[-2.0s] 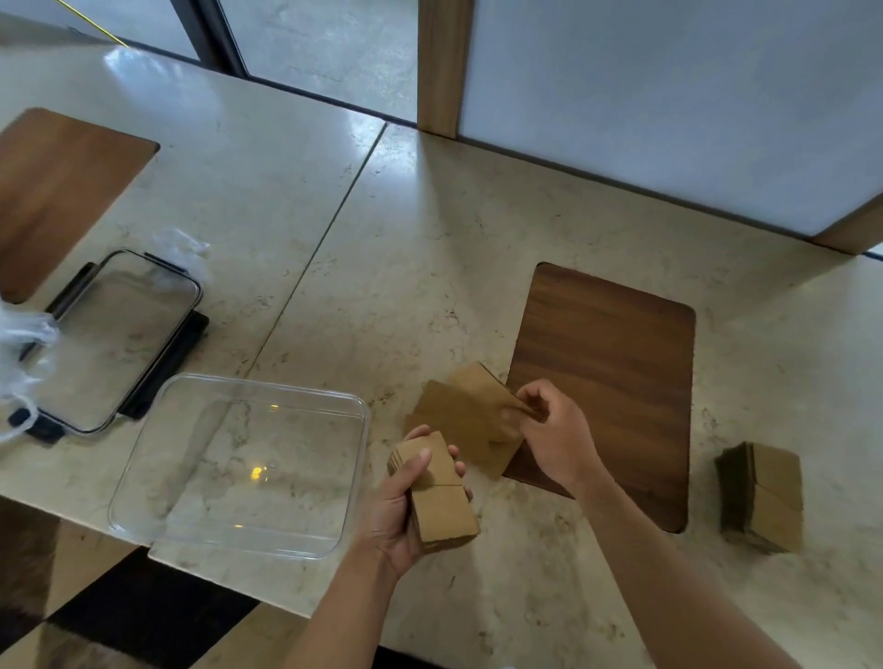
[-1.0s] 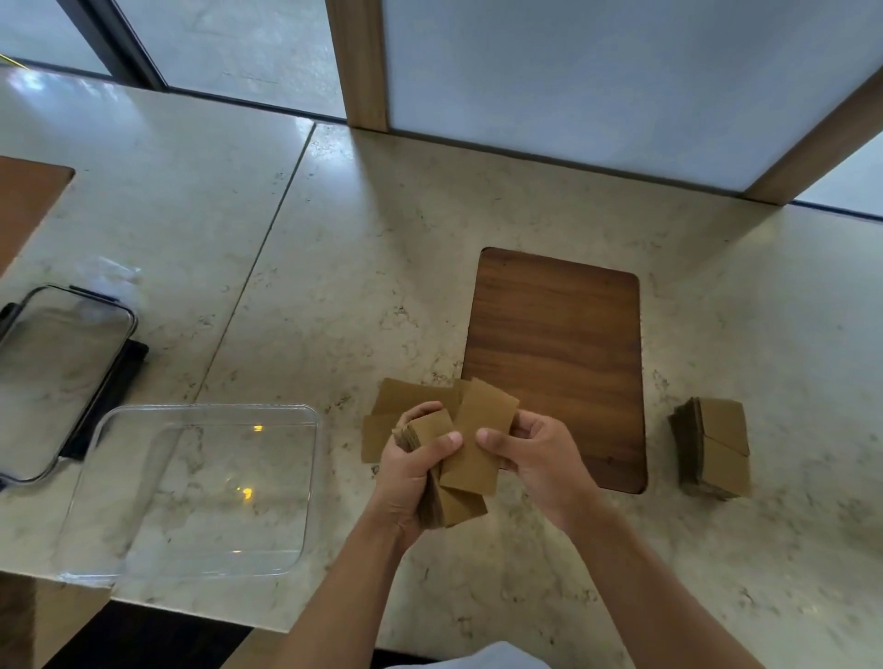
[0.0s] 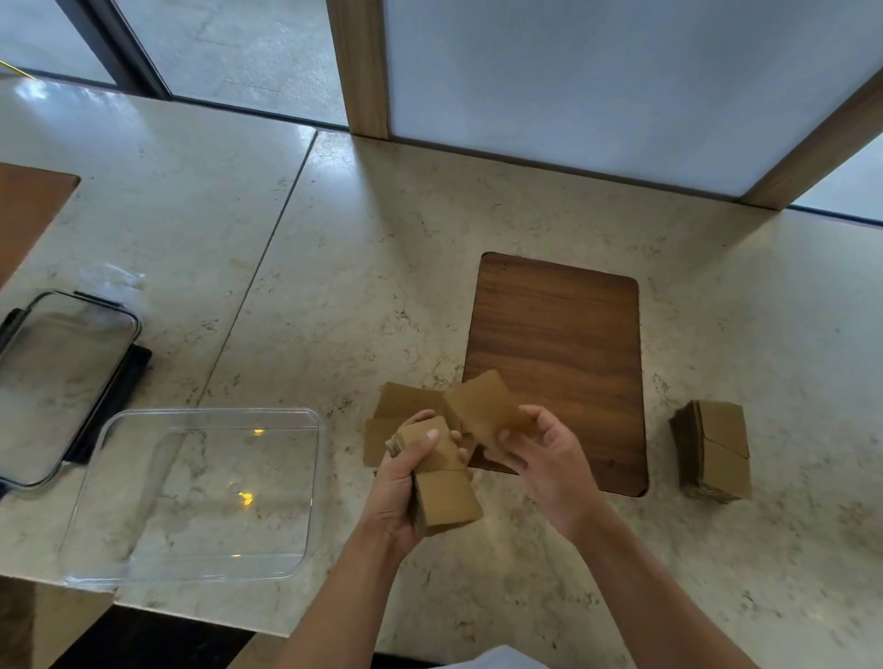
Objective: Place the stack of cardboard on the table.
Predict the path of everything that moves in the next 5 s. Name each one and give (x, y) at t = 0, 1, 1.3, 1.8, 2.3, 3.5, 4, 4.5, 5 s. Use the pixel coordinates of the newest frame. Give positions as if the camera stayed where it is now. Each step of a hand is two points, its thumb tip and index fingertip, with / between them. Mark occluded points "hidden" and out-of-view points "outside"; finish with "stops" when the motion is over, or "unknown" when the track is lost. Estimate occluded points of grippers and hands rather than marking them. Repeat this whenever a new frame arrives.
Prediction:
stack of brown cardboard sleeves: (439, 477) (381, 516) (384, 512) (442, 507) (461, 523) (407, 500) (390, 494) (446, 511) (461, 516)
brown cardboard sleeve: (379, 441) (390, 433) (400, 438) (480, 464) (499, 475) hidden hidden hidden hidden
brown cardboard sleeve: (410, 400) (410, 400) (410, 400) (410, 400) (410, 400) (415, 409) (431, 402) (470, 467) (496, 450)
left hand: (446, 434)/(442, 414) (362, 468)/(382, 453) (351, 454)/(378, 448) (438, 438)/(459, 438) (474, 481)/(474, 437) (400, 451)/(418, 439) (364, 440)/(392, 437) (463, 460)/(474, 433) (470, 455)/(469, 430)
right hand: (498, 432)/(496, 417) (417, 446)/(422, 398) (455, 436)/(438, 432) (522, 447)/(503, 432) (519, 480)/(492, 417) (426, 410)/(431, 393) (439, 401)/(439, 393) (495, 446)/(481, 450) (495, 418)/(508, 395)

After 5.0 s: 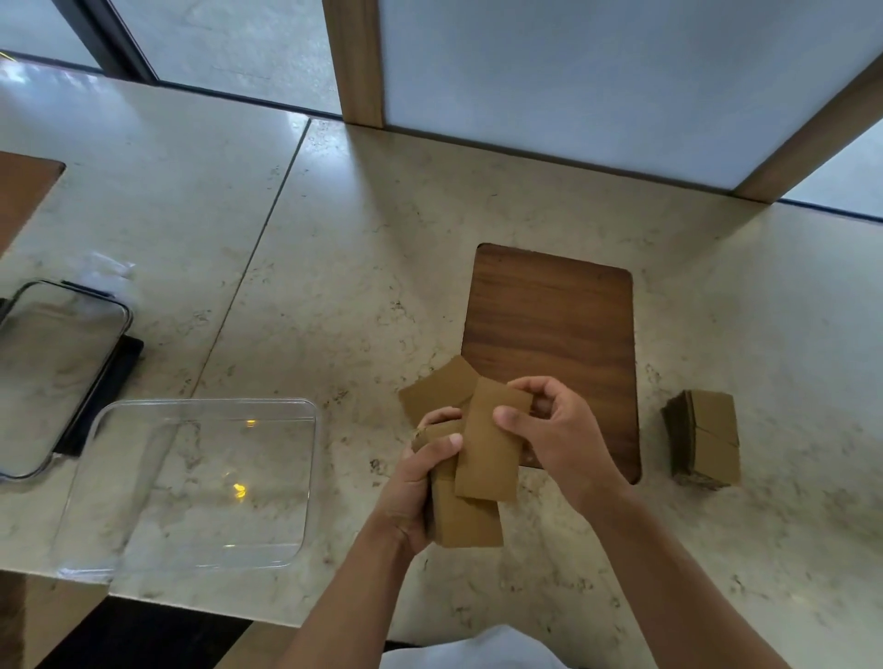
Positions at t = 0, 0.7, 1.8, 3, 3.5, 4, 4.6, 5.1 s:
stack of brown cardboard sleeves: (459, 503) (407, 489) (406, 495) (573, 465) (583, 408) (643, 419) (612, 415) (726, 428)
left hand: (468, 444)/(467, 420) (400, 447)/(404, 427) (414, 472)/(420, 430) (602, 427)/(587, 386) (602, 414)/(567, 394) (646, 394)/(631, 402) (590, 390)/(612, 410) (704, 349)/(717, 392)
right hand: (492, 408)/(506, 384) (475, 386)/(481, 381) (442, 397)/(459, 385) (587, 425)/(556, 429) (588, 420)/(578, 406) (612, 440)/(629, 403) (640, 397)/(613, 403) (758, 390)/(726, 386)

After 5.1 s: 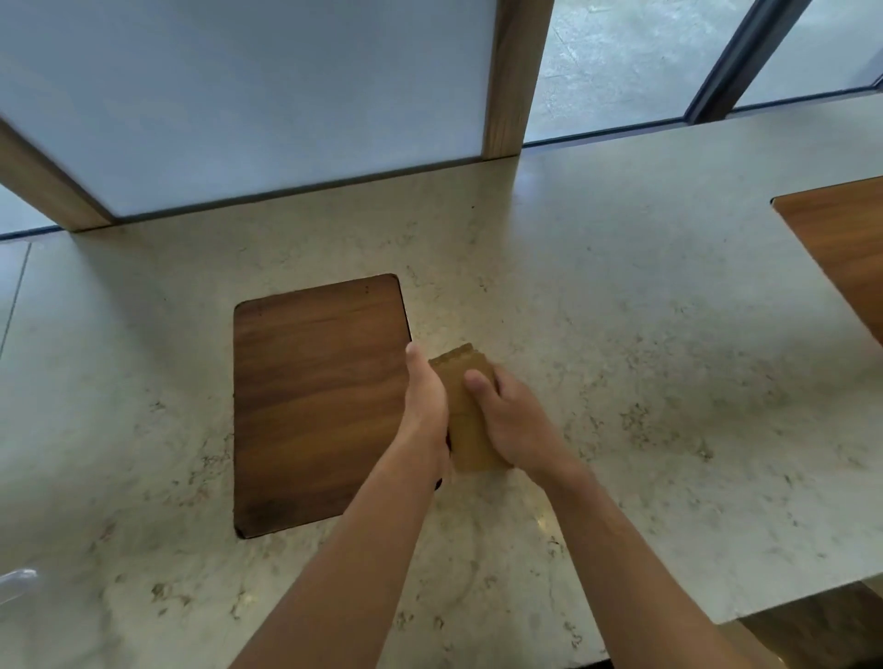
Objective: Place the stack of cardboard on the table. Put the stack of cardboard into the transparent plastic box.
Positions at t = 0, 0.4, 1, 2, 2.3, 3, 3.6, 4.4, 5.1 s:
stack of brown cardboard sleeves: (466, 410) (485, 407) (489, 412) (467, 434) (459, 440) (319, 424) (329, 430) (329, 419) (317, 410)
left hand: (414, 345)/(464, 372) (424, 369)/(452, 397) (460, 348)/(463, 393) (424, 381)/(461, 411) (403, 409)/(449, 417) (283, 419)/(263, 376) (315, 406)/(319, 389) (303, 408)/(293, 376) (273, 406)/(276, 371)
right hand: (465, 366)/(460, 367) (488, 364)/(480, 375) (523, 342)/(486, 392) (440, 412)/(464, 427) (439, 457)/(461, 402) (323, 468)/(313, 370) (307, 464)/(316, 362) (338, 404)/(363, 357) (336, 393)/(349, 351)

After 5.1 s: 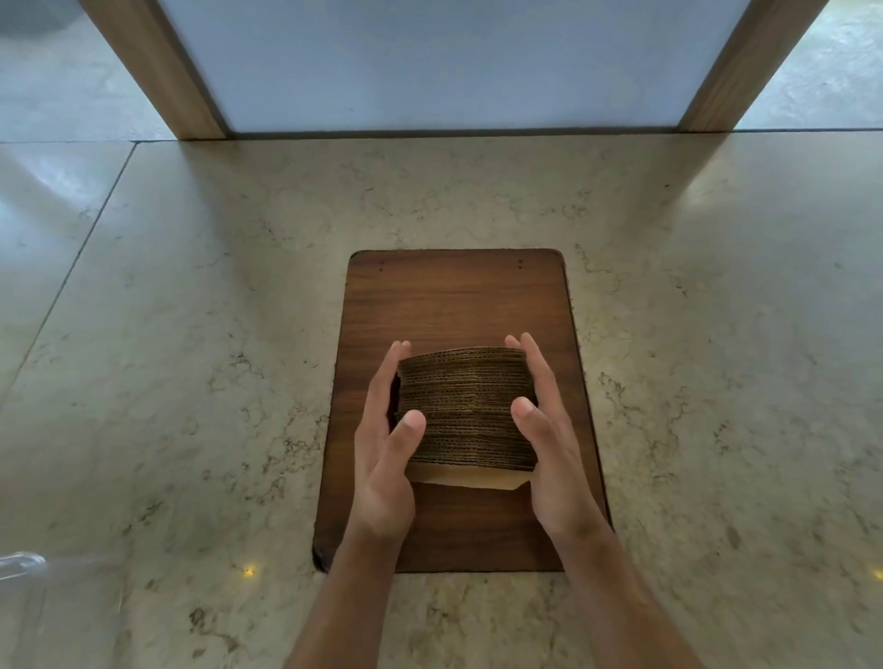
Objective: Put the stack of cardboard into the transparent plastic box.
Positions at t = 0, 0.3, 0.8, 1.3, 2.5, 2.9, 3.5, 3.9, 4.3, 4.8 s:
stack of brown cardboard sleeves: (466, 414) (473, 406) (471, 421) (468, 419) (460, 422) (382, 484) (40, 624) outside outside outside
left hand: (420, 396)/(410, 345) (413, 387)/(412, 333) (393, 389)/(418, 363) (381, 397)/(412, 368) (440, 485)/(399, 360) (333, 570)/(333, 422) outside/(8, 465) outside outside outside
right hand: (506, 396)/(514, 338) (525, 379)/(523, 327) (526, 379)/(507, 349) (475, 491)/(494, 342) (485, 494)/(511, 336) (404, 569)/(419, 363) outside/(139, 476) outside outside outside

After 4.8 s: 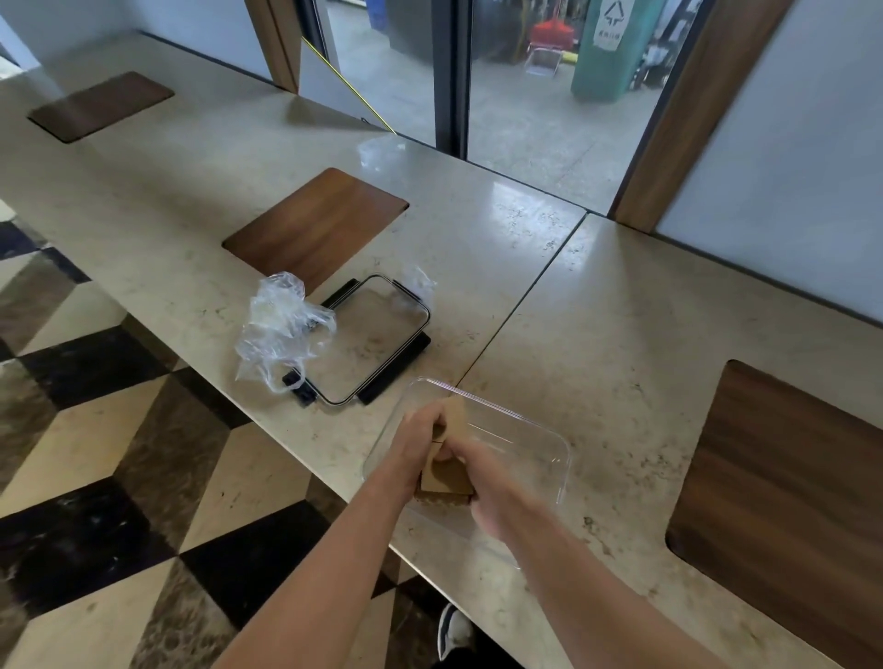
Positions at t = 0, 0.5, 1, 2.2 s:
stack of brown cardboard sleeves: (447, 452) (441, 453) (433, 450) (423, 441)
left hand: (448, 413)/(440, 428) (444, 410)/(444, 425) (451, 408)/(453, 425) (377, 360)/(399, 369)
right hand: (434, 461)/(424, 455) (429, 447)/(421, 446) (423, 440)/(411, 437) (450, 421)/(428, 434)

